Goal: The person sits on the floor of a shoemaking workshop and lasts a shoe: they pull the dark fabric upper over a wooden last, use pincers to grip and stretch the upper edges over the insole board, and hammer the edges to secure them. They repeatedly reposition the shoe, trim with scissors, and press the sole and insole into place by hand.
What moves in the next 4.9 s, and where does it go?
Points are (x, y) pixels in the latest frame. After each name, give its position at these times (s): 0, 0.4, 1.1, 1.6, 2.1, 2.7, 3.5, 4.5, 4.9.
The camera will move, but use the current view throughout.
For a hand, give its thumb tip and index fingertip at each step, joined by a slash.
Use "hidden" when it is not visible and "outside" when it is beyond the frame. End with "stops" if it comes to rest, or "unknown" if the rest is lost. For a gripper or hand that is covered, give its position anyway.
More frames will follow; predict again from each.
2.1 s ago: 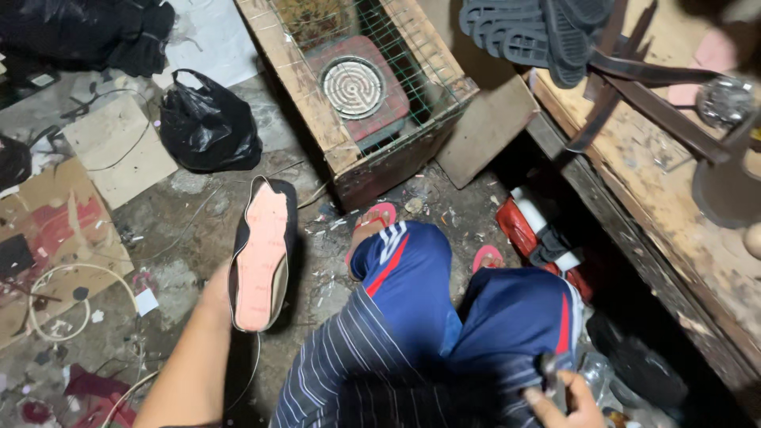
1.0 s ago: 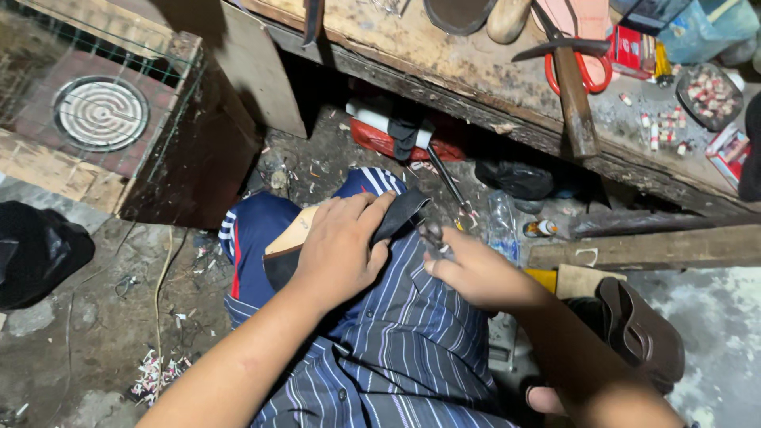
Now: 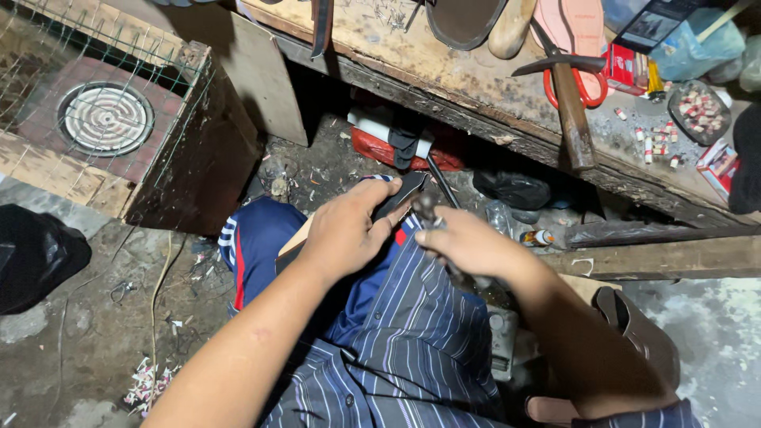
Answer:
black shoe on wooden last: (351, 226) (339, 247) (351, 227) (352, 230) (350, 234) (351, 228) stops
metal pincers with grey handles: (433, 221) (426, 242) (417, 222) (414, 236) (422, 234) (413, 239) (419, 229) (423, 229) (424, 233)
left hand: (397, 215)/(398, 184) (400, 242)/(408, 202) (394, 224)/(398, 195) (385, 236)/(387, 201) (396, 231)/(393, 192) (390, 230)/(403, 194) (390, 218)/(391, 190) (395, 220)/(393, 192) (397, 225)/(410, 188)
right hand: (419, 234)/(418, 225) (417, 254)/(434, 244) (417, 243)/(423, 215) (408, 256)/(421, 245) (424, 252)/(427, 227) (411, 272)/(425, 252) (404, 231)/(414, 224) (410, 232)/(420, 222) (431, 251)/(430, 226)

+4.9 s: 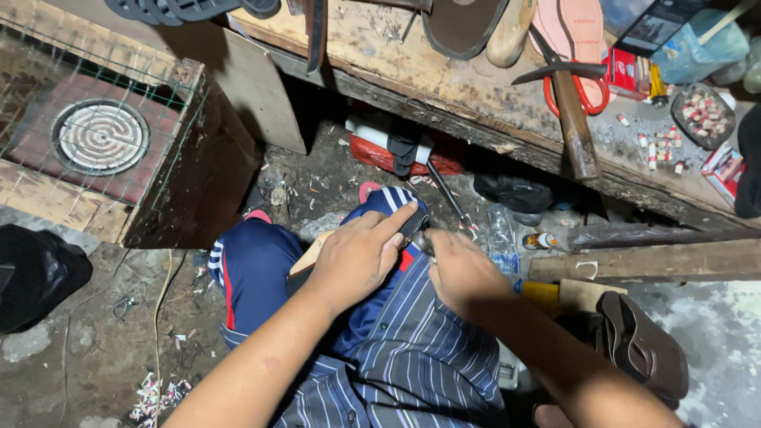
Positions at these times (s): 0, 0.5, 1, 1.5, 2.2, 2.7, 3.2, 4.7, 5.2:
black shoe on wooden last: (354, 247) (352, 256) (347, 255) (344, 257) (346, 260) (344, 263) (347, 264) (362, 254) (360, 255)
metal pincers with grey handles: (426, 247) (422, 255) (424, 241) (423, 243) (427, 245) (425, 255) (428, 259) (444, 251) (419, 255)
left hand: (398, 242)/(411, 205) (405, 249)/(414, 213) (407, 234)/(406, 214) (410, 231)/(404, 216) (412, 231)/(404, 222) (418, 239)/(414, 226) (419, 249)/(414, 235) (408, 241)/(408, 227) (412, 240)/(419, 231)
right hand: (433, 265)/(432, 239) (434, 284)/(441, 269) (435, 261)/(441, 246) (430, 261)/(437, 249) (438, 264)/(441, 246) (439, 282)/(445, 269) (446, 285)/(449, 276) (432, 273)/(427, 268) (435, 275)/(438, 267)

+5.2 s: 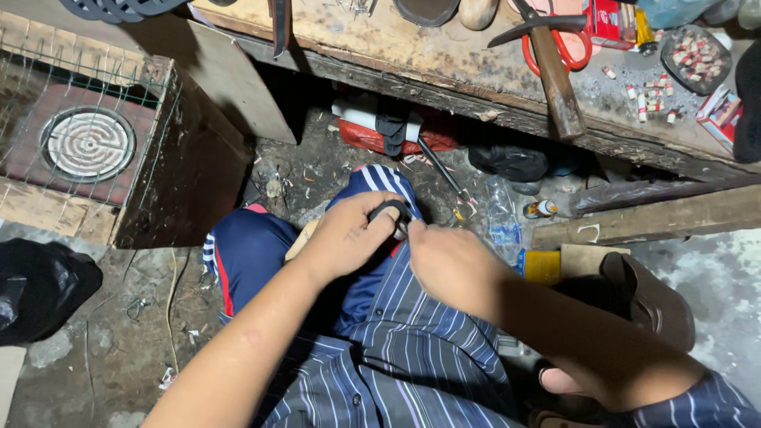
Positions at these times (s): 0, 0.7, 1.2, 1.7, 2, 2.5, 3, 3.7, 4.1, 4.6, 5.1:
black shoe on wooden last: (345, 235) (349, 240) (348, 230) (357, 231) (352, 235) (351, 235) (344, 237) (331, 245) stops
metal pincers with grey handles: (407, 231) (419, 251) (402, 309) (422, 307) stops
wooden-handled cobbler's hammer: (554, 76) (554, 76) (554, 76) (548, 71) (533, 109) (458, 220) (442, 210) (416, 183) (381, 177) (353, 197) (332, 229)
left hand: (394, 216)/(402, 206) (392, 231)/(400, 210) (392, 216)/(388, 205) (397, 227)/(397, 216) (392, 220)/(394, 221) (389, 224)/(396, 216) (377, 196)/(379, 195) (285, 147)/(343, 172) (279, 144)/(339, 169) (273, 143)/(341, 157) (261, 143)/(336, 165)
right hand: (424, 249)/(427, 241) (406, 282)/(432, 287) (390, 322)/(412, 292) (530, 109)/(570, 89) (503, 163)/(524, 153) (448, 253)/(463, 226) (445, 245)/(460, 211) (374, 237)/(376, 227) (384, 232)/(380, 229) (383, 234)/(399, 212) (385, 254)/(405, 238)

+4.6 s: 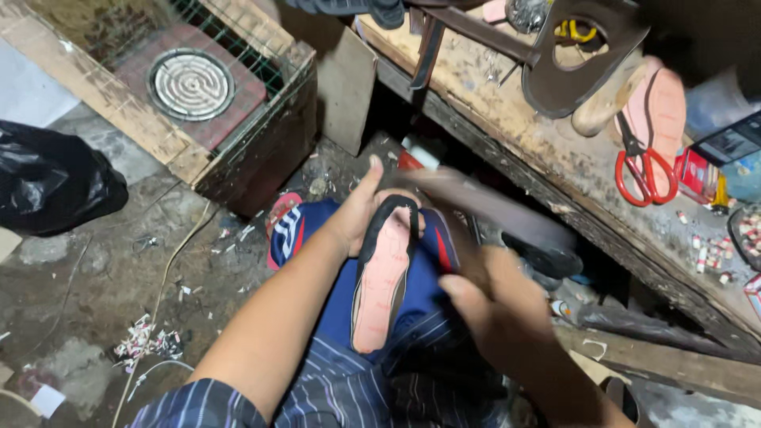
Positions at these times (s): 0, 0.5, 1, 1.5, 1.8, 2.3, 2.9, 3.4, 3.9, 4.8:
black shoe on wooden last: (384, 273) (382, 275) (380, 275) (364, 254) (358, 254) (386, 268) (383, 256) (396, 269) (385, 292) (380, 255)
wooden-handled cobbler's hammer: (466, 250) (413, 262) (454, 240) (507, 279) (502, 252) (579, 312) (628, 199) (631, 216) stops
left hand: (374, 161)/(425, 197) (364, 157)/(414, 201) (385, 183)/(414, 212) (398, 264)/(408, 239) (389, 262)/(396, 223) (429, 286)/(443, 247) (391, 237)/(397, 196) (389, 235)/(399, 193) (359, 231)/(393, 250) (365, 265)/(374, 233)
right hand: (451, 284)/(468, 269) (430, 300)/(451, 292) (444, 281)/(452, 284) (499, 311)/(528, 257) (491, 280)/(521, 222) (556, 319)/(589, 285) (620, 233)/(638, 202) (442, 291)/(430, 264) (442, 320)/(449, 296) (460, 325)/(458, 301)

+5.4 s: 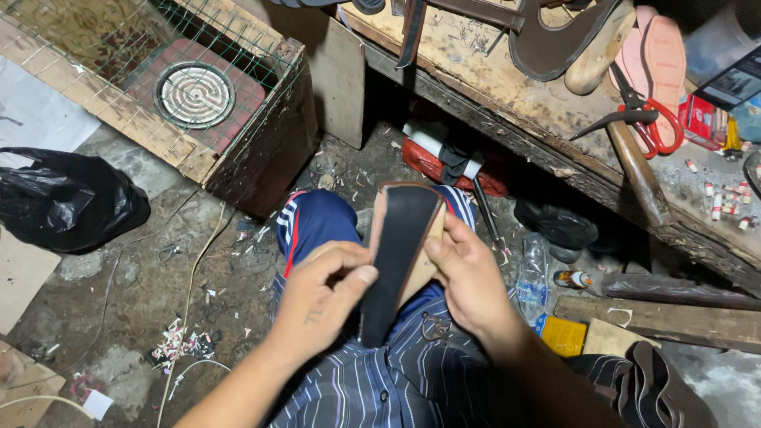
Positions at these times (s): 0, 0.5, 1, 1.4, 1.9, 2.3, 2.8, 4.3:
black shoe on wooden last: (400, 256) (366, 270) (380, 270) (386, 267) (339, 201) (368, 226) (378, 226) (323, 223)
metal pincers with grey handles: (454, 335) (454, 335) (454, 335) (454, 335) (471, 322) (441, 308) (436, 291) (411, 255)
left hand: (374, 277)/(366, 261) (374, 242)/(365, 180) (400, 259)/(390, 187) (410, 261)/(399, 185) (351, 234)/(324, 147) (378, 254)/(358, 171) (386, 251)/(360, 170) (307, 160)/(297, 116)
right hand: (428, 242)/(420, 214) (392, 236)/(386, 215) (405, 228)/(399, 213) (423, 231)/(420, 214) (474, 333)/(486, 323) (452, 336)/(420, 293) (446, 329)/(418, 298) (413, 274)/(413, 238)

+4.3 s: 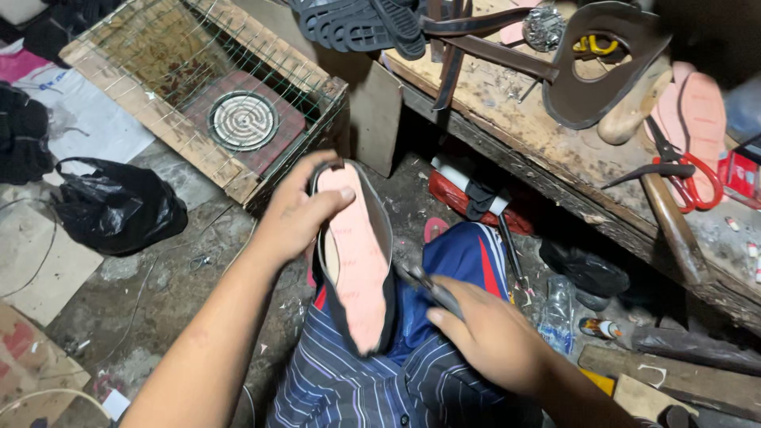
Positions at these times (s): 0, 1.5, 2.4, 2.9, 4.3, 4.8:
black shoe on wooden last: (354, 256) (372, 301) (368, 294) (373, 299) stops
metal pincers with grey handles: (438, 295) hidden (490, 364) stops
left hand: (345, 196)/(339, 153) (362, 232)/(352, 208) (351, 209)/(357, 213) (356, 214)/(364, 217) (357, 211)/(366, 213) (370, 224)/(367, 216)
right hand: (439, 314)/(440, 278) (373, 205)/(374, 211) (362, 216)/(365, 206) (375, 212)/(373, 199) (375, 217)/(375, 208) (384, 200)/(385, 195)

